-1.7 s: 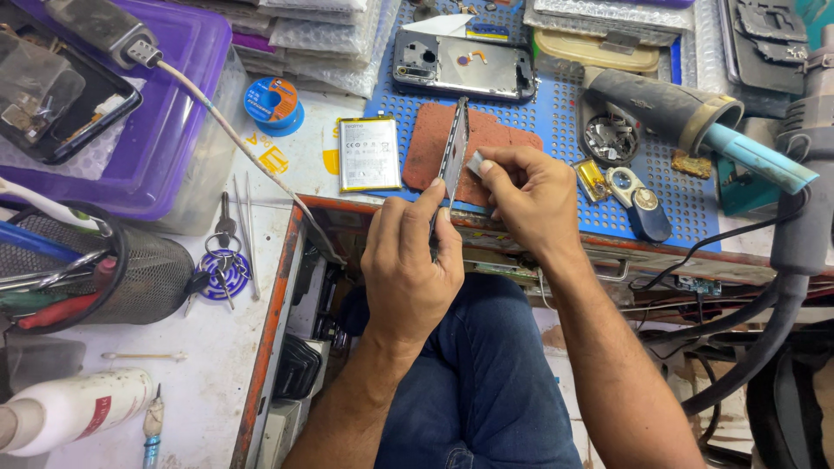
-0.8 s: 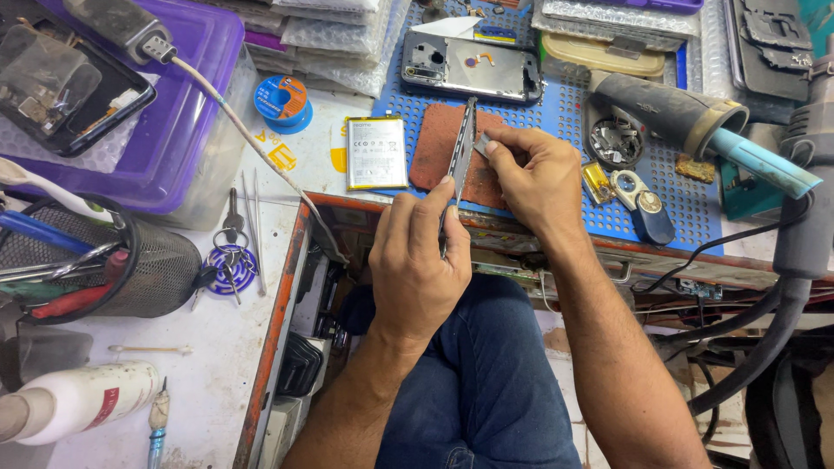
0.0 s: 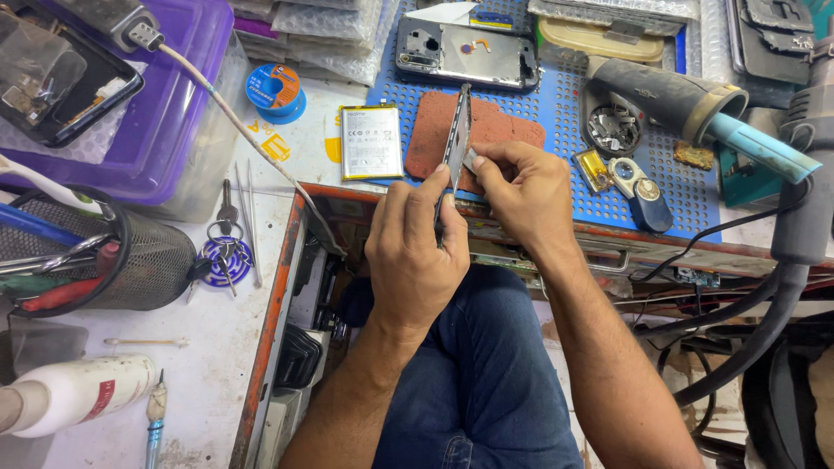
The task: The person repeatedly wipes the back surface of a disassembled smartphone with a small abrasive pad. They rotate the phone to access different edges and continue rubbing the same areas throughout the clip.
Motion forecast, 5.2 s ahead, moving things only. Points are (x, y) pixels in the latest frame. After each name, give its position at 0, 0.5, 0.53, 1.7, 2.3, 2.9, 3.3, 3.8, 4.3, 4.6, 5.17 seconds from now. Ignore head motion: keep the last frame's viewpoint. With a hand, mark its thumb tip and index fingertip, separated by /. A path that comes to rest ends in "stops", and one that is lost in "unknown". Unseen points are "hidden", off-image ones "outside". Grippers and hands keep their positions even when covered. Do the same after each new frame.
silver and black smartphone frame: (456, 154) (458, 152) (457, 151) (469, 158) (473, 158) stops
small gray scraper blade: (472, 160) (477, 167) (481, 163) (457, 161) (454, 159) (453, 167) (454, 179) (454, 169) (455, 181) stops
left hand: (449, 198)/(444, 168) (449, 194)/(441, 164) (447, 190)/(437, 158) (468, 86)/(475, 46) (477, 258)/(410, 120) (479, 248)/(426, 127) (476, 244)/(439, 137) stops
right hand: (480, 159)/(478, 148) (486, 170)/(485, 154) (492, 168)/(491, 150) (467, 173)/(467, 152) (463, 163)/(462, 145) (463, 173)/(461, 157) (464, 180)/(460, 162) (463, 175)/(462, 158) (464, 184)/(463, 166) (465, 188)/(461, 171) (465, 180)/(461, 164)

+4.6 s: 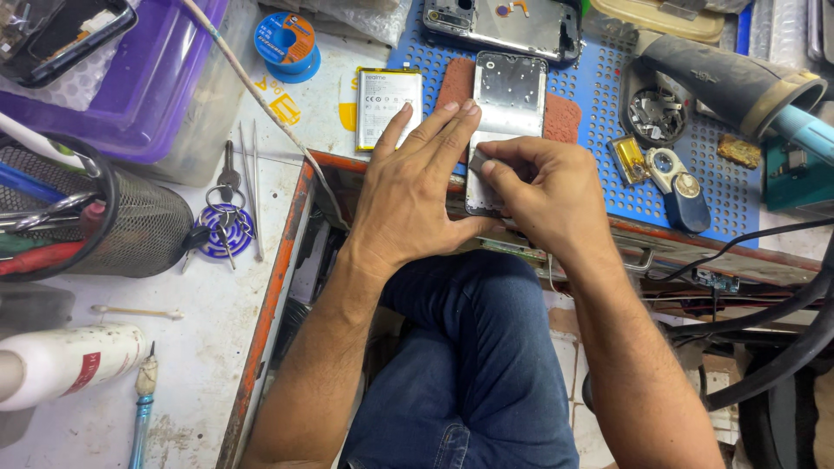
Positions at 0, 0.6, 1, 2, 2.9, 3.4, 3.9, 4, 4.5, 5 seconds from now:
small gray scraper blade: (478, 162) (478, 158) (508, 134) (481, 120) (483, 110) (479, 114) (497, 111) (485, 108) (481, 111) (477, 120)
left hand: (498, 227)/(473, 109) (494, 224)/(475, 112) (496, 224)/(471, 106) (501, 218)/(429, 79) (508, 223)/(420, 79) (505, 220)/(422, 82) (505, 220)/(423, 81) stops
right hand: (490, 169)/(486, 149) (491, 160)/(488, 143) (515, 142)/(528, 105) (491, 125)/(494, 115) (490, 113)/(493, 102) (489, 118)/(493, 108) (500, 112)/(504, 103) (498, 113)/(503, 105) (490, 115)/(494, 106) (487, 124)/(491, 114)

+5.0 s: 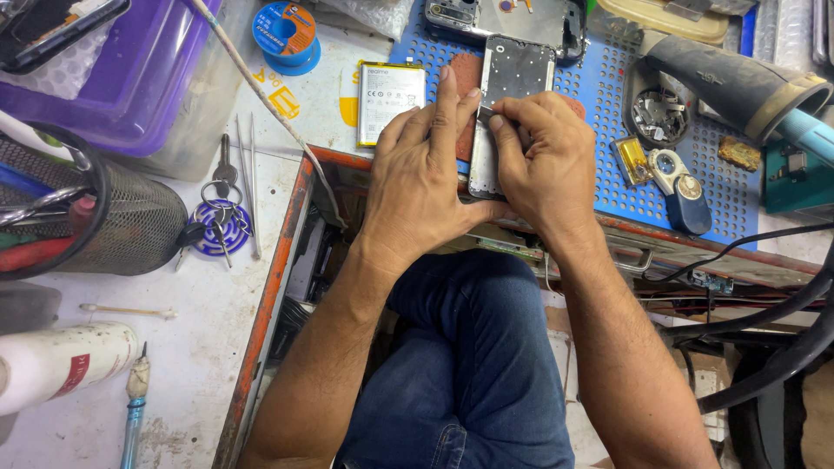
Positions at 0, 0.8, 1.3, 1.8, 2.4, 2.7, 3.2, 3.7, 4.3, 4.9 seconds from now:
small gray scraper blade: (485, 115) (491, 112) (487, 106) (488, 127) (489, 102) (487, 107) (487, 124) (483, 145) (483, 138) (486, 151)
left hand: (509, 212)/(437, 69) (510, 219)/(437, 68) (512, 220)/(438, 71) (511, 218)/(440, 70) (513, 220)/(439, 68) (513, 221)/(439, 70) (513, 220)/(443, 71) (505, 211)/(461, 73) (506, 211)/(482, 94) (502, 205)/(481, 93)
right hand: (495, 119)/(499, 108) (504, 116)/(505, 107) (500, 109)/(499, 94) (498, 125)/(495, 113) (502, 98)/(498, 88) (501, 106)/(498, 94) (499, 118)/(495, 108) (497, 149)/(494, 136) (497, 131)/(494, 121) (504, 151)/(504, 136)

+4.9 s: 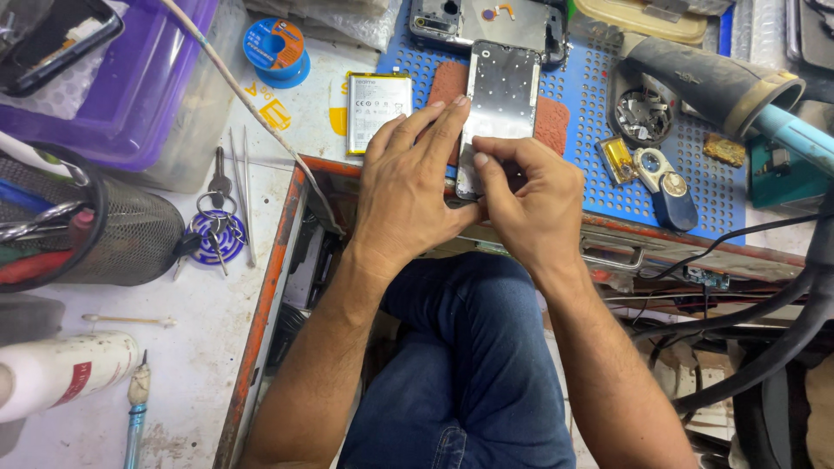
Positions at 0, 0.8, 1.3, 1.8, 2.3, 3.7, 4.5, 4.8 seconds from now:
silver and black smartphone frame: (498, 121) (507, 128) (511, 108) (552, 32) (485, 128) (463, 139) (467, 132) (462, 75)
small gray scraper blade: (469, 155) (515, 324) (525, 322) (524, 320) (547, 285) (487, 117) (494, 110) (557, 82)
left hand: (488, 207)/(461, 101) (531, 108)/(469, 28) (525, 112)/(480, 34) (516, 40)/outside (457, 153)/(429, 114) (459, 180)/(458, 147) (460, 174)/(458, 137) (458, 71)/outside
right hand: (486, 154)/(486, 141) (522, 332)/(522, 317) (530, 329)/(531, 312) (529, 329)/(528, 313) (554, 298)/(556, 269) (497, 116)/(494, 104) (502, 114)/(505, 95) (562, 88)/(559, 73)

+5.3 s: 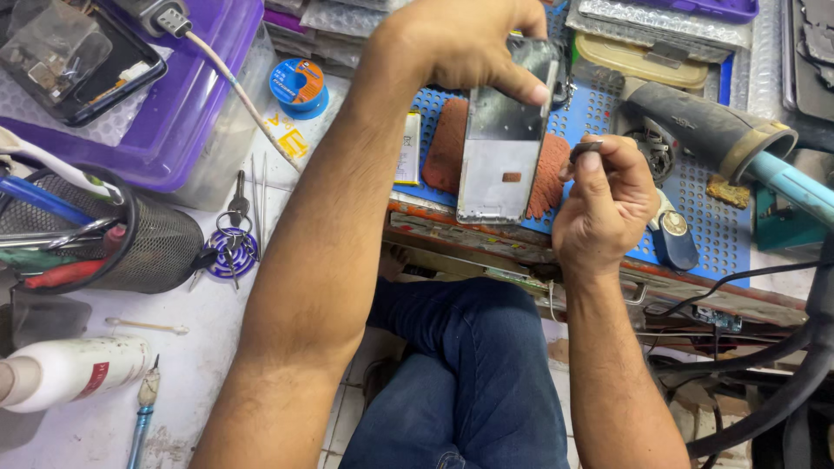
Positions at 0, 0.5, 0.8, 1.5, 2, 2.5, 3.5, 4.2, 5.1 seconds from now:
silver and black smartphone frame: (506, 133) (496, 172) (488, 154) (494, 168) (492, 174) (492, 174) (492, 167) stops
small gray scraper blade: (585, 150) (562, 151) (581, 147) (631, 141) (639, 147) (618, 148) (466, 199) (460, 199) (461, 221)
left hand: (544, 102)/(536, 48) (522, 145)/(533, 91) (502, 75)/(504, 59) (516, 92)/(518, 75) (577, 95)/(566, 84) unknown
right hand: (590, 157)/(594, 145) (568, 158)/(572, 149) (582, 154)/(589, 143) (629, 152)/(661, 133) (633, 157)/(667, 139) (616, 158)/(652, 134) (473, 208)/(475, 193) (468, 205)/(468, 186) (475, 222)/(471, 208)

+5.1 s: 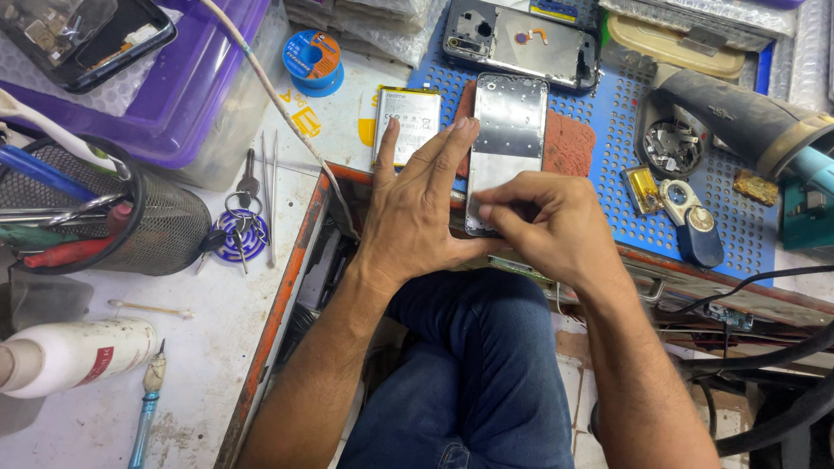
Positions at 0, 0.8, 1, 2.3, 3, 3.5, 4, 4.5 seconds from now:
small gray scraper blade: (476, 208) (483, 160) (481, 163) (485, 158) (481, 166) (484, 166) (486, 162) (487, 175)
right hand: (490, 209)/(485, 195) (494, 166)/(494, 145) (495, 171)/(491, 152) (495, 163)/(492, 146) (494, 175)/(487, 154) (497, 174)/(489, 154) (497, 169)/(491, 150) (504, 182)/(492, 169)

